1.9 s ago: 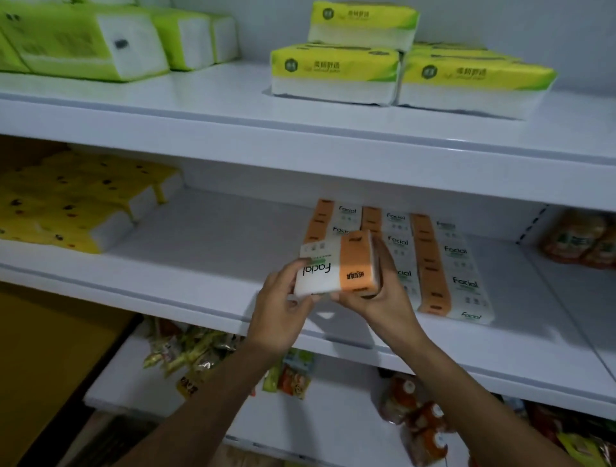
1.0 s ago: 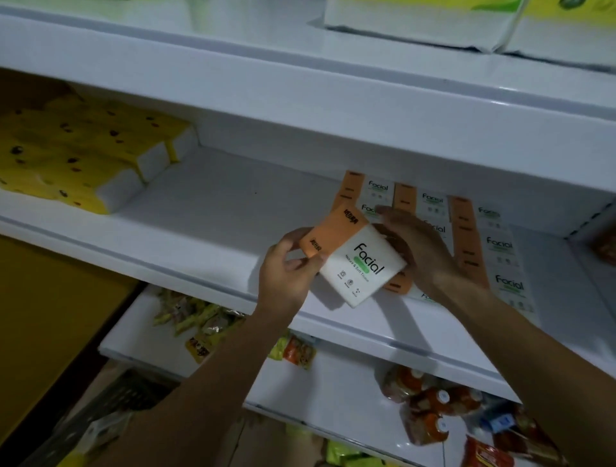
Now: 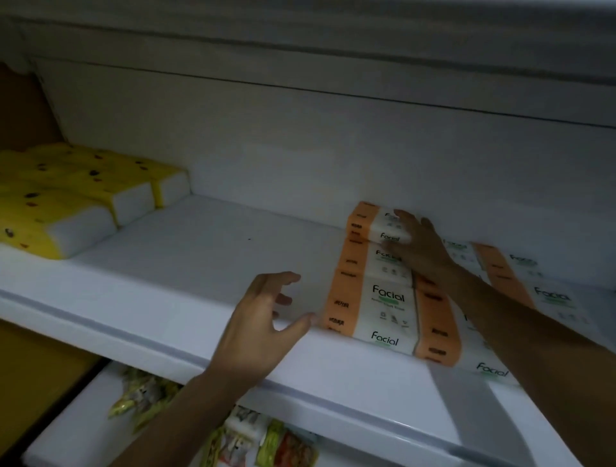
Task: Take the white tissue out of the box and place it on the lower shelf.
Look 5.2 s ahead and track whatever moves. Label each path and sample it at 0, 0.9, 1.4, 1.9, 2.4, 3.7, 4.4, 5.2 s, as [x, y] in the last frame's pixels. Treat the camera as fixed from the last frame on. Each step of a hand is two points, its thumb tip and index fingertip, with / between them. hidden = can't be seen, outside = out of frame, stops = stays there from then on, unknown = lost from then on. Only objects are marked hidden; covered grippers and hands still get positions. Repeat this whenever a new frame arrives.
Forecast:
white and orange tissue pack: outside outside outside outside outside [214, 252] [381, 252] [375, 240]
left hand: [315, 311]/[306, 271] outside outside outside outside [163, 312]/[136, 256] [329, 369]/[300, 329] outside
right hand: [379, 241]/[394, 209] outside/[13, 295] outside outside outside [227, 299]/[259, 219] [386, 274]/[402, 242] [176, 291]/[182, 240]

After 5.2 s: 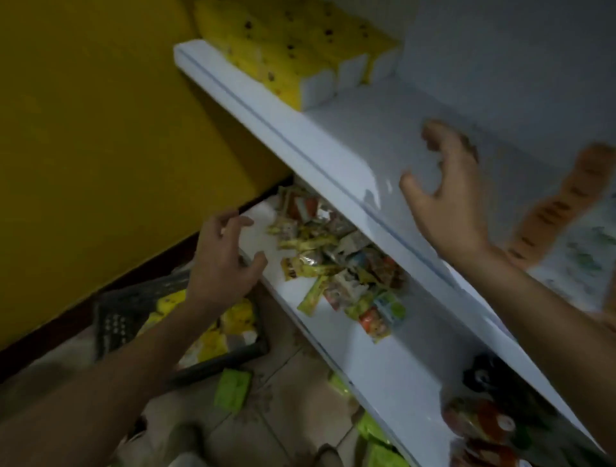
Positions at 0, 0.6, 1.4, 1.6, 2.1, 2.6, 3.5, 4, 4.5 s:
white and orange tissue pack: [130, 367] [130, 367] [129, 370] [129, 356] [160, 300] [245, 209] [608, 251] [592, 244] [573, 237]
left hand: [264, 247]/[251, 222] [77, 352]/[65, 340] [107, 363]/[102, 356] [105, 363]/[101, 353] [142, 320]/[118, 288] [237, 254]/[215, 180] [487, 271]/[482, 209] [405, 256]/[408, 204] [211, 262]/[210, 218]
right hand: [407, 172]/[421, 130] [137, 315]/[144, 297] [126, 379]/[148, 367] [142, 360]/[149, 349] [178, 282]/[181, 273] [297, 188]/[316, 152] [588, 277]/outside [549, 268]/outside [345, 212]/[389, 167]

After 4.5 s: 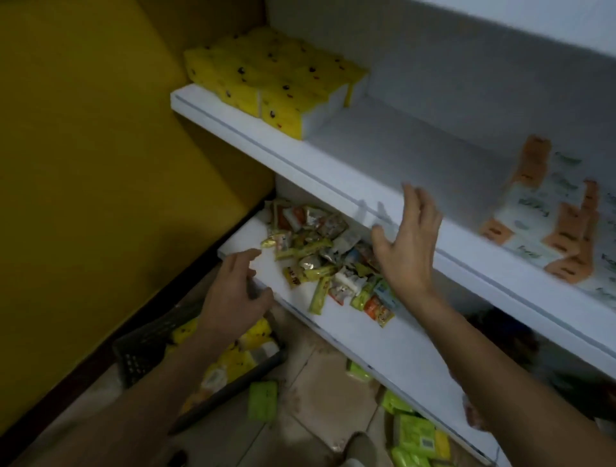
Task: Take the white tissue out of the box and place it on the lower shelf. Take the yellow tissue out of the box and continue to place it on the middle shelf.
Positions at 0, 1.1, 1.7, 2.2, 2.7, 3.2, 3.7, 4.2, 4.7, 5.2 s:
yellow smiley tissue pack: [238, 364] [237, 366] [242, 306] [248, 239] [245, 185] [284, 158] [319, 152] [330, 154] [363, 112] [369, 102]
left hand: [271, 282]/[262, 246] [220, 355]/[208, 339] [229, 309]/[227, 298] [236, 244]/[229, 221] [246, 214]/[210, 161] [284, 167]/[252, 122] [301, 144]/[295, 115] [335, 136]/[325, 126] [290, 134]/[291, 125] [290, 141]/[289, 134]
right hand: [378, 224]/[403, 185] [238, 365]/[247, 347] [250, 314]/[253, 294] [265, 254]/[258, 225] [262, 170]/[269, 170] [289, 188]/[315, 121] [341, 148]/[338, 105] [327, 169]/[326, 126] [367, 118]/[381, 98] [373, 107]/[390, 89]

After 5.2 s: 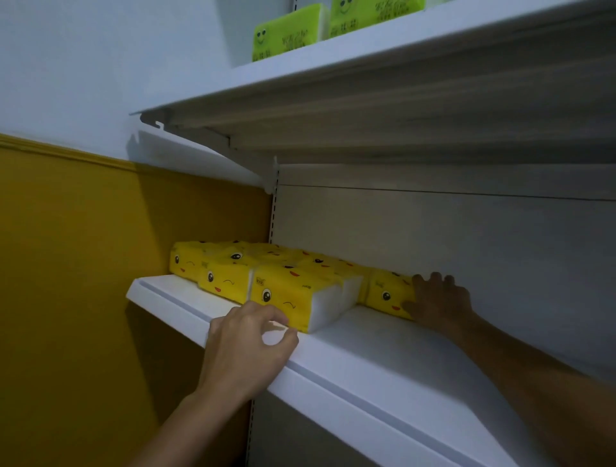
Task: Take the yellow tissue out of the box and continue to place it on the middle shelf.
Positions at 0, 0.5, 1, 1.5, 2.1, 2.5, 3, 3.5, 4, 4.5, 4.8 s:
yellow smiley tissue pack: outside outside outside outside outside outside [274, 414] [381, 296] [378, 296] [382, 292] [365, 288]
left hand: [296, 323]/[294, 318] outside unknown
right hand: [403, 298]/[416, 279] [177, 402]/[189, 334] outside outside outside outside unknown

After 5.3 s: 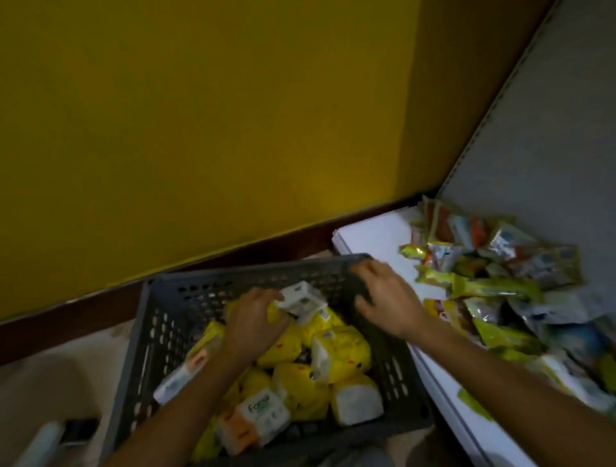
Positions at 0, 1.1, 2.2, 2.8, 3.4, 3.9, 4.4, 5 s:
yellow smiley tissue pack: [341, 353] [328, 337] hidden hidden outside outside outside hidden
left hand: [291, 314]/[283, 299] [321, 347]/[313, 305] unknown
right hand: [356, 295]/[351, 268] [343, 357]/[340, 314] unknown

